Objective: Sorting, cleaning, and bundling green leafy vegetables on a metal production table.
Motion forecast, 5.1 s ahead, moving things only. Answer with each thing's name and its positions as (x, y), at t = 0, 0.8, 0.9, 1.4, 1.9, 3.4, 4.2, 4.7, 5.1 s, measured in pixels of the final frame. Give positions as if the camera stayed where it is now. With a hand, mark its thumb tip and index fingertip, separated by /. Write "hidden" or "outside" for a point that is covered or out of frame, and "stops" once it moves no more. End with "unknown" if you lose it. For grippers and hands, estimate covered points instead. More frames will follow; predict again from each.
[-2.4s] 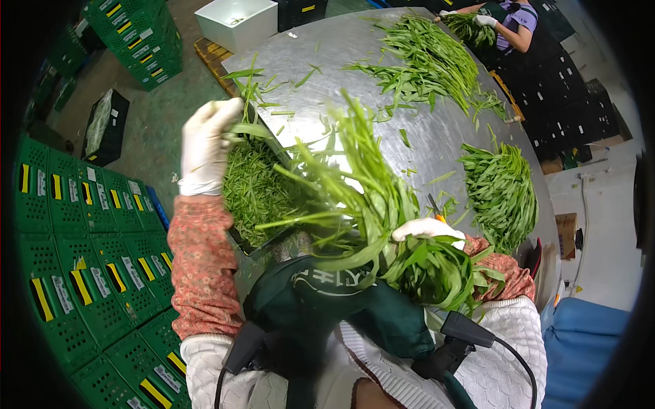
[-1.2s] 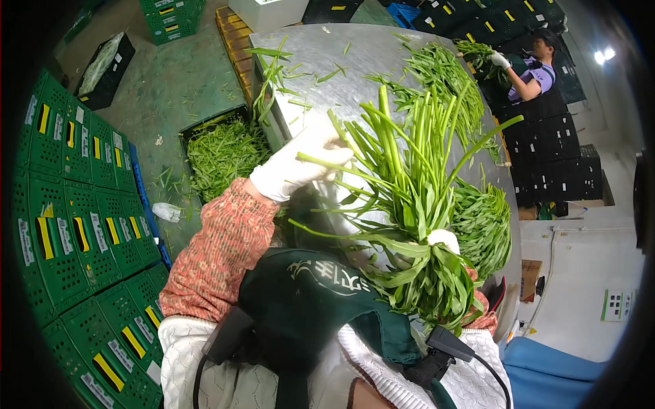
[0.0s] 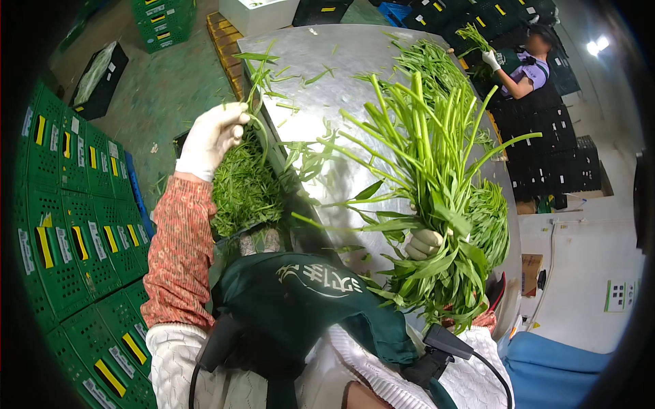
bunch of water spinach: (440, 199) (463, 188) (460, 191) (459, 193) (467, 187) (335, 178) (336, 145) (373, 97) (431, 125)
left hand: (239, 111)/(242, 106) (343, 180)/(361, 175) (341, 170)/(355, 170) (303, 155)/(310, 156) (340, 225)/(354, 215) (336, 161)/(343, 143) (358, 151)/(360, 126) (385, 144)/(403, 138) (354, 157)/(365, 134)
right hand: (419, 258)/(416, 238) (415, 273)/(410, 253) (414, 275)/(408, 255) (421, 263)/(413, 243) (424, 253)/(411, 234) (355, 191)/(370, 137) (424, 184)/(420, 161) (384, 185)/(376, 159) (379, 185)/(376, 185)

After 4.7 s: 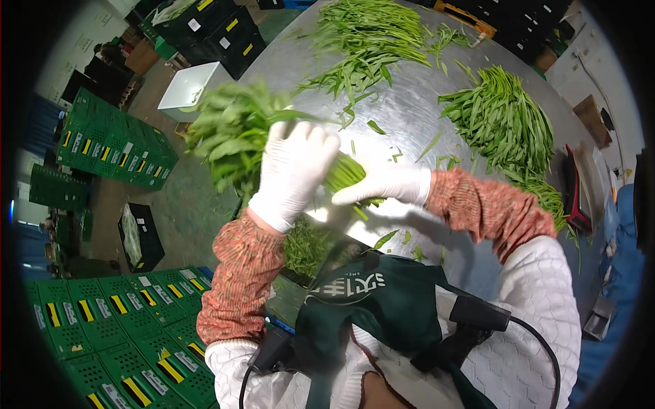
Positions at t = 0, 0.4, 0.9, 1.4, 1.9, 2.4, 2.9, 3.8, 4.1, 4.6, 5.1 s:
bunch of water spinach: (271, 138) (368, 85) (356, 138) (361, 161) (366, 159) (371, 146) (276, 124) (333, 164) (334, 164) (318, 165) (324, 161)
left hand: (319, 156)/(328, 139) (308, 186)/(299, 162) (362, 203)/(366, 196) (363, 215)/(365, 205) (362, 208)/(365, 200) (349, 194)/(354, 198) (306, 164)/(319, 154) (365, 220)/(371, 209) (362, 222)/(368, 213) (345, 218)/(348, 210) (352, 224)/(352, 212)
right hand: (335, 195)/(324, 173) (367, 174)/(367, 174) (360, 198)/(355, 200) (378, 197)/(367, 200) (388, 193)/(374, 192) (399, 185)/(394, 189) (422, 136)/(403, 135) (350, 207)/(348, 206) (364, 195)/(372, 178) (379, 257)/(376, 255) (351, 181)/(353, 172)

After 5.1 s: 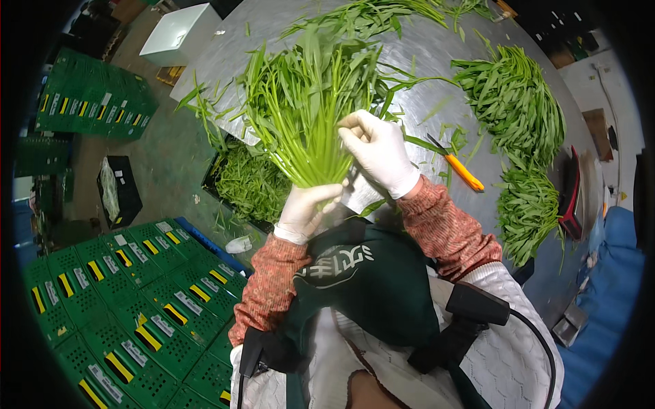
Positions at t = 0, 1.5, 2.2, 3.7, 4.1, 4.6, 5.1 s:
bunch of water spinach: (312, 110) (309, 105) (310, 106) (315, 116) (321, 110) (298, 114) (322, 98)
right hand: (341, 136)/(345, 126) (338, 147)/(332, 125) (326, 136)/(334, 127) (328, 212)/(334, 207) (320, 159)/(333, 155) (362, 208)/(367, 195) (310, 184)/(311, 170)

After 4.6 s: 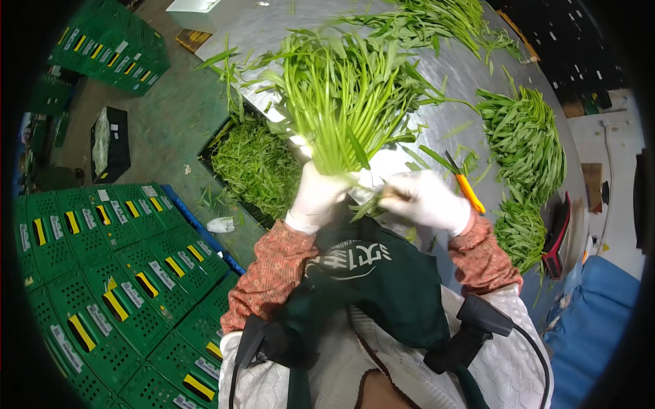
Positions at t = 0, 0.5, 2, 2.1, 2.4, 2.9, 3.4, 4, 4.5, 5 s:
bunch of water spinach: (343, 100) (369, 92) (345, 95) (341, 96) (344, 97) (328, 93) (345, 90) (318, 81) (333, 86) (360, 89)
left hand: (364, 174)/(364, 164) (372, 178)/(367, 173) (348, 178)/(348, 159) (346, 179)/(345, 159) (351, 179)/(350, 158) (344, 168)/(343, 141) (348, 181)/(345, 148) (328, 165)/(330, 139) (353, 183)/(350, 148) (368, 183)/(360, 153)
right hand: (384, 206)/(391, 194) (343, 171)/(346, 157) (367, 161)/(376, 148) (362, 165)/(372, 155) (364, 168)/(371, 161) (381, 171)/(381, 156) (367, 158)/(369, 146) (389, 209)/(386, 194) (352, 163)/(356, 130) (381, 148)/(363, 133)

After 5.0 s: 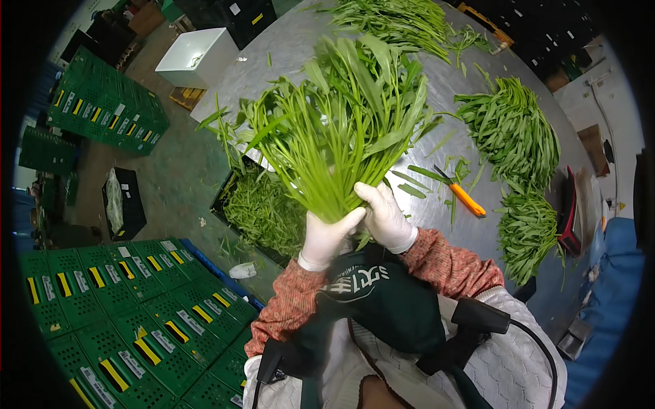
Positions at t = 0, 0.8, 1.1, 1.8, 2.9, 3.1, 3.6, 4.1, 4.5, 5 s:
bunch of water spinach: (336, 131) (340, 125) (336, 133) (334, 125) (360, 148) (361, 135) (367, 138) (373, 127) (375, 137) (370, 145)
left hand: (360, 213)/(348, 188) (355, 211)/(354, 196) (354, 210)/(354, 198) (357, 209)/(348, 187) (371, 217)/(369, 212) (370, 218)/(373, 199) (372, 219)/(370, 205) (356, 216)/(354, 194) (355, 219)/(354, 195) (361, 212)/(361, 194)
right hand: (363, 181)/(346, 170) (362, 166)/(365, 158) (356, 192)/(361, 190) (339, 191)/(327, 177) (437, 119)/(443, 114) (346, 198)/(336, 178) (348, 222)/(350, 214) (377, 192)/(365, 180) (374, 201)/(361, 184) (327, 240)/(322, 226)

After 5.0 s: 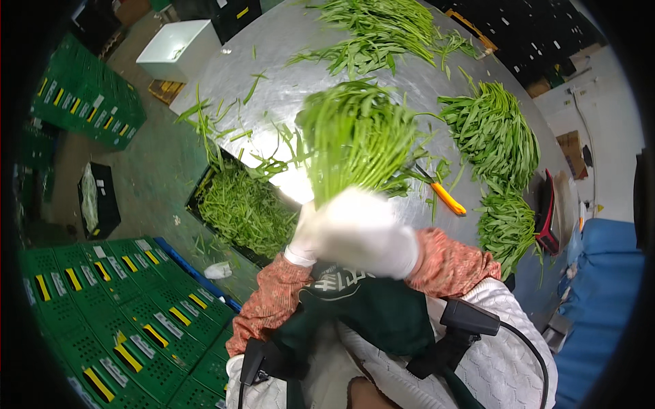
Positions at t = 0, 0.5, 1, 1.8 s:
bunch of water spinach: (356, 143) (306, 120) (289, 106) (354, 118)
left hand: (345, 210)/(345, 192) (330, 197)/(329, 183) (328, 200)/(326, 181) (336, 225)/(327, 187)
right hand: (316, 238)/(311, 224) (354, 188)/(353, 181) (319, 223)/(357, 128) (359, 170)/(333, 152)

